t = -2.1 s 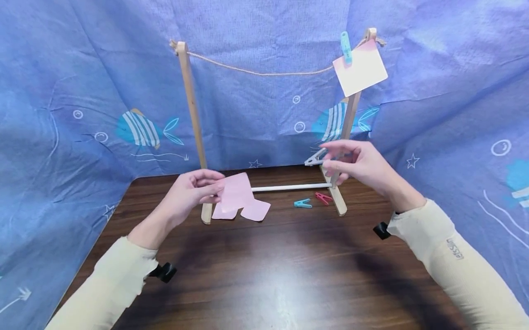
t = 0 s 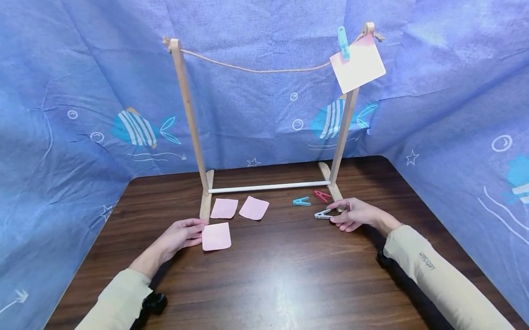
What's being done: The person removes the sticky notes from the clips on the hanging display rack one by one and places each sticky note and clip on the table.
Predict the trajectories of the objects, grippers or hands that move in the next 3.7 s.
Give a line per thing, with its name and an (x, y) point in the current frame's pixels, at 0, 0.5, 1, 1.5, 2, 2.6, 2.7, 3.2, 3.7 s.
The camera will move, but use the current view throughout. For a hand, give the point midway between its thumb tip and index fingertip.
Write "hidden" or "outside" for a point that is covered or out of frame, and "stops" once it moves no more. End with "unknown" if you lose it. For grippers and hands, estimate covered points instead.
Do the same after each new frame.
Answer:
left hand: (205, 228) (207, 229) (207, 223) (211, 214) (228, 194) (254, 166) (258, 157) (281, 119) (316, 95)
right hand: (331, 217) (330, 217) (333, 213) (339, 200) (334, 169) (335, 105) (338, 87) (356, 37) (349, 28)

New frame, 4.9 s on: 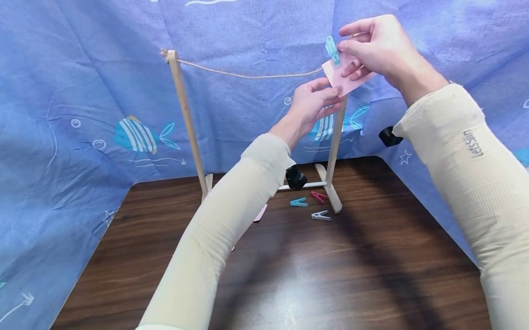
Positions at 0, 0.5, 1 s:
pink sticky note: (345, 76) (333, 85) (315, 99)
light blue clothespin: (332, 50) (325, 59) (313, 73)
left hand: (343, 83) (326, 90) (307, 104)
right hand: (340, 36) (331, 42) (313, 54)

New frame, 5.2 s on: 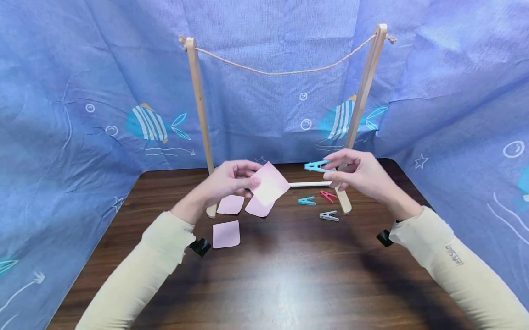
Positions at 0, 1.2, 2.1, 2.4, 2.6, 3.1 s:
pink sticky note: (269, 184) (259, 234) stops
light blue clothespin: (317, 167) (303, 223) stops
left hand: (261, 180) (256, 228) stops
right hand: (325, 170) (307, 223) stops

